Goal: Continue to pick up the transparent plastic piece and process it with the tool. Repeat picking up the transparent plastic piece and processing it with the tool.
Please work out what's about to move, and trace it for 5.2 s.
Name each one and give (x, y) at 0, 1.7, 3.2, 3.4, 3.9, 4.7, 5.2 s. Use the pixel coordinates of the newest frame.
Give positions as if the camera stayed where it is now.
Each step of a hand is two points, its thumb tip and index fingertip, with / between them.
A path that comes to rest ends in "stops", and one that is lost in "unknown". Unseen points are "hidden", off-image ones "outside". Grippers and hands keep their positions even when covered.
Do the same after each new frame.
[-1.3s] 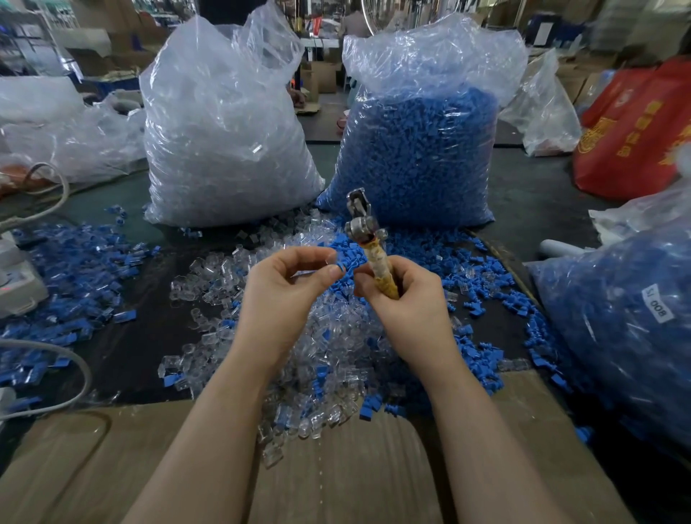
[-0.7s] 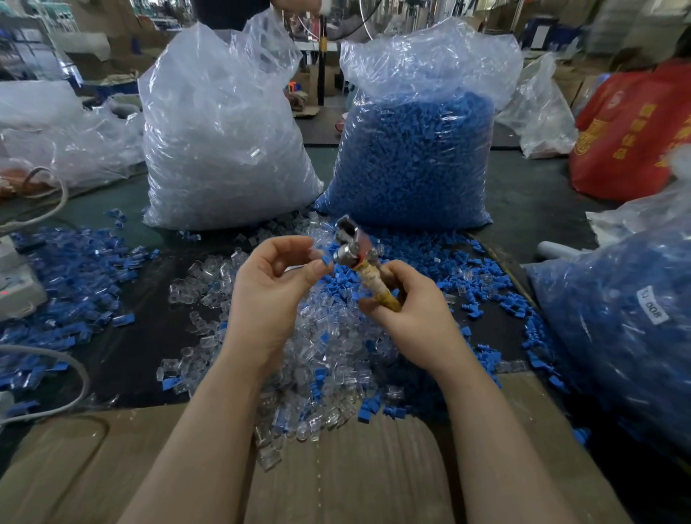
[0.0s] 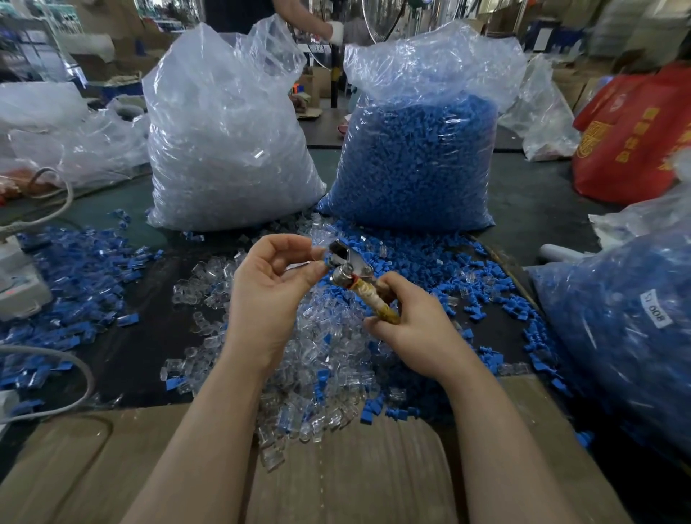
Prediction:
metal pliers with yellow taped handle: (360, 281) (393, 265) (375, 259) (377, 258) (379, 252) (385, 241) (389, 240)
left hand: (325, 267)/(313, 245) (127, 283)/(136, 271) (308, 311)/(310, 314) (303, 321)/(314, 317) (313, 300)/(312, 300) (343, 291)/(339, 265) (345, 291)/(339, 278)
right hand: (360, 317)/(374, 308) (404, 290)/(407, 295) (379, 290)/(392, 291) (382, 287)/(389, 291) (380, 284)/(381, 285) (369, 271)/(369, 272) (364, 271)/(368, 271)

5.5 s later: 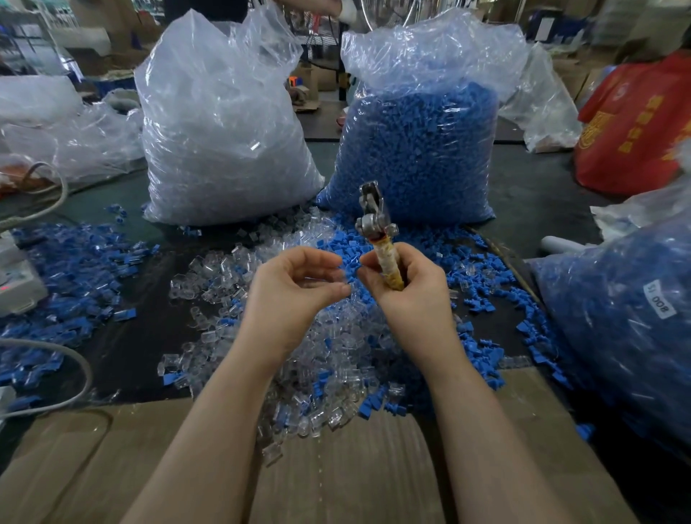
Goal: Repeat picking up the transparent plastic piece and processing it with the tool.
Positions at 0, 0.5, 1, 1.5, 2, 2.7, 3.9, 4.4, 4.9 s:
metal pliers with yellow taped handle: (379, 233) (379, 233) (371, 237) (371, 239) (365, 240) (359, 268) (358, 273) (381, 258) (394, 263)
small transparent plastic piece: (343, 277) (345, 278) (344, 275) (345, 267) (344, 261) (323, 248) (323, 248) (151, 270) hidden
left hand: (350, 292)/(341, 265) (350, 289)/(337, 264) (353, 285)/(340, 272) (350, 275)/(344, 262) (344, 269)/(342, 257) (326, 257)/(316, 241) (328, 256)/(312, 235) (146, 267)/(153, 265) (135, 272)/(149, 256)
right hand: (358, 267)/(364, 271) (357, 268)/(368, 273) (352, 270)/(360, 273) (353, 269)/(359, 272) (346, 271)/(353, 275) (359, 300)/(374, 296) (376, 313)/(373, 302) (383, 280)/(391, 277) (410, 286)/(412, 287)

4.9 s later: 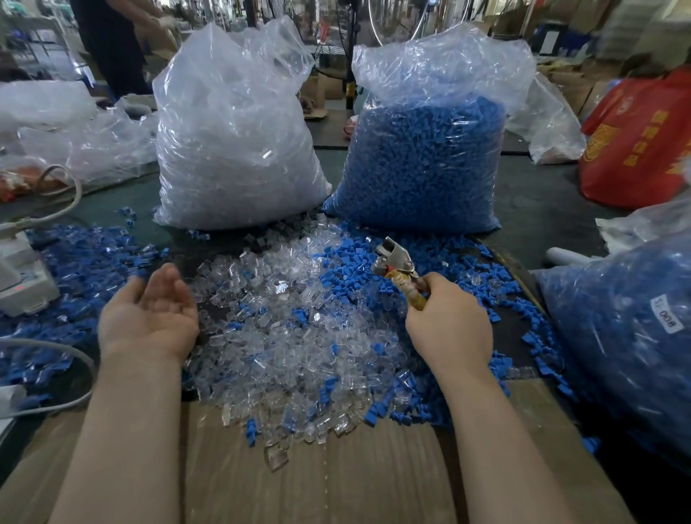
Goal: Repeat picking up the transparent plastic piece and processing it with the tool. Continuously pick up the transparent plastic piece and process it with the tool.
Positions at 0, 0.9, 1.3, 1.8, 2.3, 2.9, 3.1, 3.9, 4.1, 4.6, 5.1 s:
metal pliers with yellow taped handle: (401, 271) (393, 273) (391, 273) (390, 273) (388, 273) (385, 262) (377, 260) (392, 254) (394, 253) (400, 245) (395, 245)
left hand: (147, 275)/(160, 259) (298, 305)/(302, 304) (297, 299)/(300, 291) (300, 308)/(300, 301) (307, 310)/(302, 306) (339, 284)/(347, 276) (352, 291)/(358, 275) (365, 347)/(359, 321) (359, 332)/(352, 325) (353, 285)/(346, 272) (362, 284)/(346, 275)
right hand: (416, 295)/(418, 296) (411, 298)/(411, 299) (406, 298)/(408, 299) (404, 297)/(407, 301) (402, 297)/(405, 300) (374, 283)/(387, 299) (359, 284)/(367, 290) (375, 280)/(385, 281) (375, 279)/(387, 286) (374, 278)/(377, 273) (364, 278)/(370, 273)

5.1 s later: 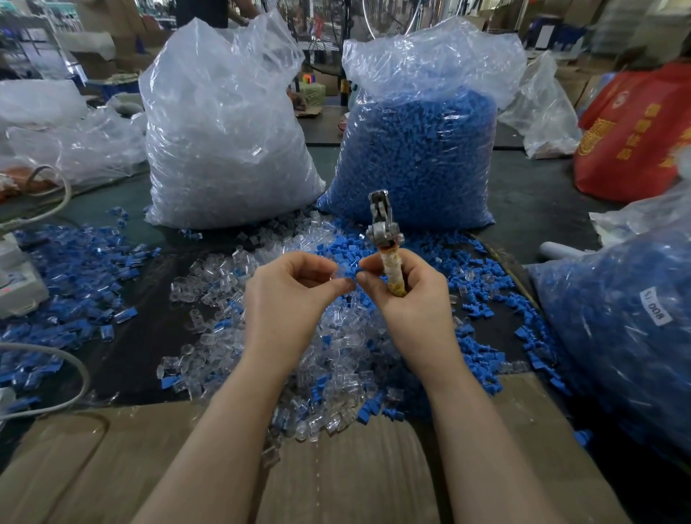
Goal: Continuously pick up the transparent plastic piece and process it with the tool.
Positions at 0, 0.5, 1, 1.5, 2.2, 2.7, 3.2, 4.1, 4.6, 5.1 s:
metal pliers with yellow taped handle: (387, 241) (386, 242) (378, 247) (381, 244) (378, 246) (365, 267) (358, 275) (356, 276) (373, 273) (389, 264)
small transparent plastic piece: (343, 274) (349, 274) (351, 272) (343, 263) (346, 264) (317, 244) (326, 250) (325, 253) (151, 272) hidden
left hand: (354, 280)/(337, 272) (356, 282)/(347, 273) (352, 280)/(351, 271) (348, 270)/(338, 259) (353, 269)/(344, 256) (325, 256)/(313, 237) (328, 262)/(319, 235) (323, 263)/(321, 233) (142, 265)/(152, 265) (149, 258)/(159, 258)
right hand: (356, 274)/(361, 269) (361, 272)/(368, 274) (359, 274)/(364, 276) (358, 268)/(367, 278) (358, 267)/(371, 289) (358, 294)/(369, 294) (354, 305)/(360, 296) (369, 312)/(369, 307) (381, 294)/(385, 283) (395, 285)/(395, 272)

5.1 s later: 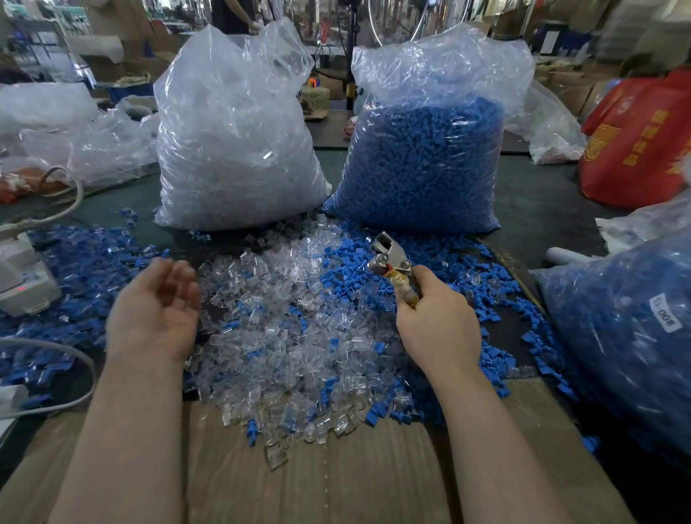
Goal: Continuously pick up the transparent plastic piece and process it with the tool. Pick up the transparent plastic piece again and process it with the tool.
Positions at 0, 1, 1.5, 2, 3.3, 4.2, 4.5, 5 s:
metal pliers with yellow taped handle: (395, 268) (382, 268) (371, 266) (375, 268) (398, 249) (393, 252) (390, 255) (379, 273)
small transparent plastic piece: hidden hidden hidden hidden (349, 273) (362, 269) (362, 268) (342, 261)
left hand: (160, 259)/(169, 259) (328, 289)/(325, 283) (347, 294)/(354, 283) (348, 314)/(349, 304) (358, 287)/(358, 268) (363, 271)/(368, 252) (362, 272)/(367, 256) (342, 267)/(341, 227)
right hand: (402, 288)/(401, 275) (382, 288)/(388, 294) (349, 294)/(358, 294) (366, 292)/(371, 291) (370, 271)/(378, 277) (371, 271)/(378, 281) (368, 272)/(375, 280) (378, 299)/(375, 294)

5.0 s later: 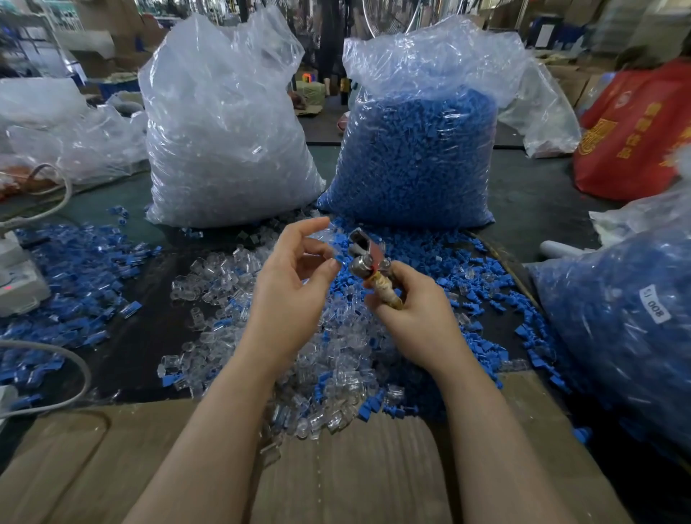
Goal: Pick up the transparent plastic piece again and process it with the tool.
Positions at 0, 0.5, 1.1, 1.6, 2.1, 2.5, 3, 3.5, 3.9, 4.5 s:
small transparent plastic piece: (335, 256) (338, 257) (333, 256) (142, 278) hidden hidden hidden hidden hidden hidden
left hand: (335, 262)/(333, 222) (334, 266)/(334, 222) (329, 265)/(335, 225) (133, 271)/(144, 270) (189, 246)/(196, 249) (277, 291)/(287, 286) (292, 301)/(295, 299) (297, 308)/(296, 312) (321, 278)/(321, 275) (293, 291)/(301, 288)
right hand: (371, 295)/(368, 289) (366, 307)/(363, 297) (374, 311)/(366, 299) (385, 301)/(382, 290) (390, 297)/(386, 288) (385, 298)/(384, 289) (382, 298)/(383, 292) (381, 300)/(381, 293) (361, 288)/(365, 285) (361, 278)/(368, 283)

